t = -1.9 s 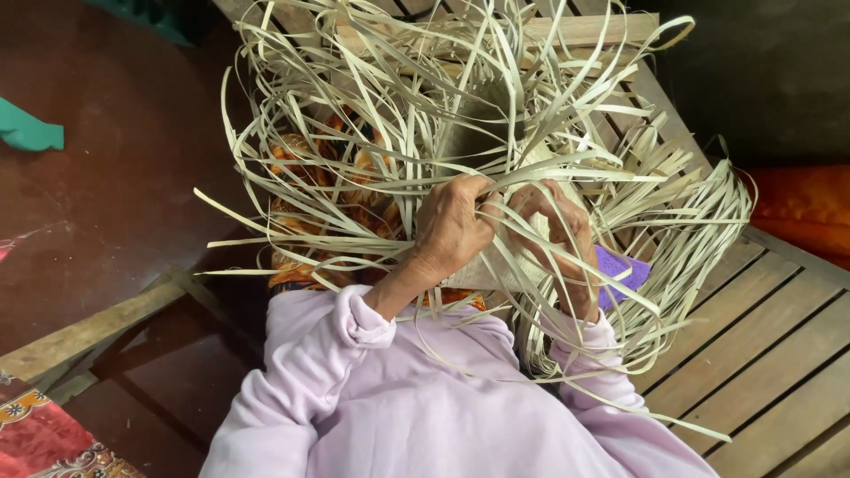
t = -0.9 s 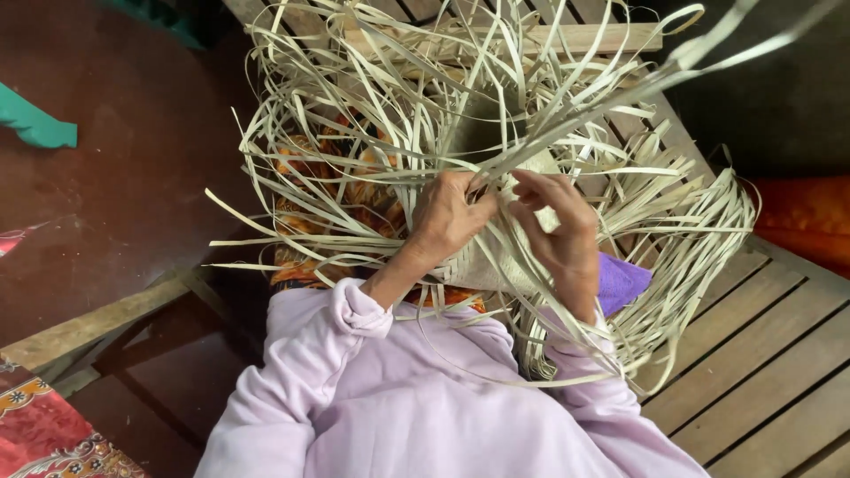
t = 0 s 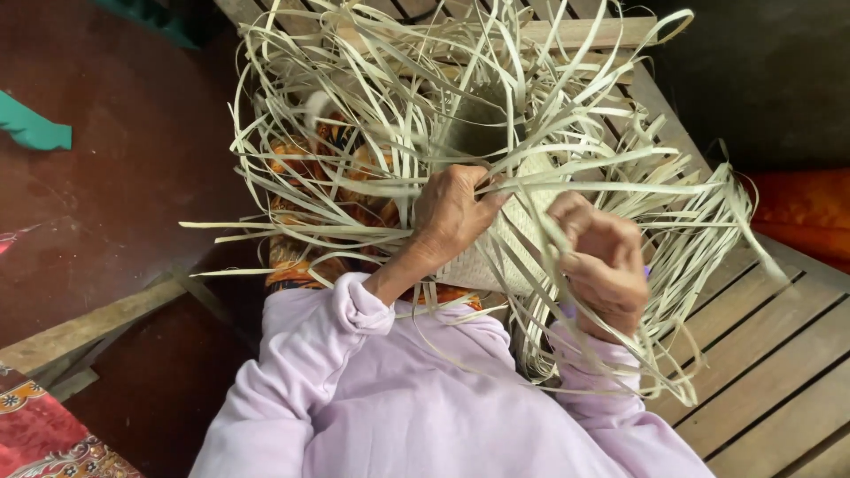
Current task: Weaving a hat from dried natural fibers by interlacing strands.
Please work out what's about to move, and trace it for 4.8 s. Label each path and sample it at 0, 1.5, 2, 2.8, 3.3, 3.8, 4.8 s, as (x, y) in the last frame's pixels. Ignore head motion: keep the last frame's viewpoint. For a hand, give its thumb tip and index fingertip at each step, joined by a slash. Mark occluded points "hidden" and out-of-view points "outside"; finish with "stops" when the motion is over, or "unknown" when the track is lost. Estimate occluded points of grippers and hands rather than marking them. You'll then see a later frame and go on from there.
partly woven straw hat with loose strands: (505, 210) (493, 209) (490, 202) (492, 203) (485, 207) (480, 210) (474, 210)
left hand: (504, 189)/(486, 208) (463, 212)/(467, 194) (393, 190)/(394, 184) (452, 195)/(456, 209) (460, 199)/(461, 214) (476, 209)/(464, 220) (458, 202)/(443, 216)
right hand: (563, 266)/(567, 251) (465, 213)/(467, 193) (430, 249)/(457, 170) (461, 229)/(453, 193) (464, 214)/(455, 210) (449, 170)/(462, 177) (445, 138)/(455, 152)

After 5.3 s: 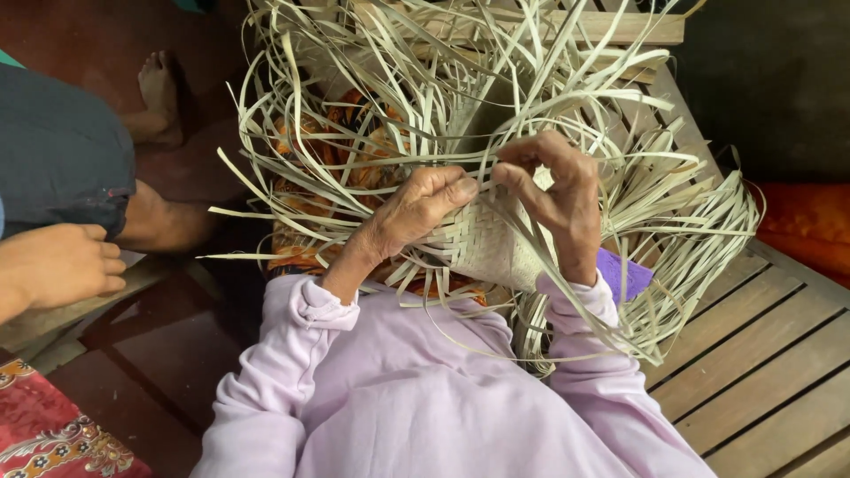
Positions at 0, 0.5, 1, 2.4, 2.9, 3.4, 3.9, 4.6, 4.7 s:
left hand: (474, 178)/(456, 213) (483, 188)/(484, 198) (483, 188)/(483, 194) (478, 184)/(471, 198) (471, 185)/(471, 198) (475, 181)/(467, 189) (476, 182)/(470, 197) (480, 172)/(471, 187) (481, 171)/(472, 187)
right hand: (493, 165)/(501, 157) (514, 170)/(491, 155) (500, 175)/(504, 178) (517, 168)/(526, 170) (537, 150)/(536, 154) (471, 161)/(490, 165) (478, 136)/(490, 152) (467, 158)/(478, 157) (466, 152)/(477, 153)

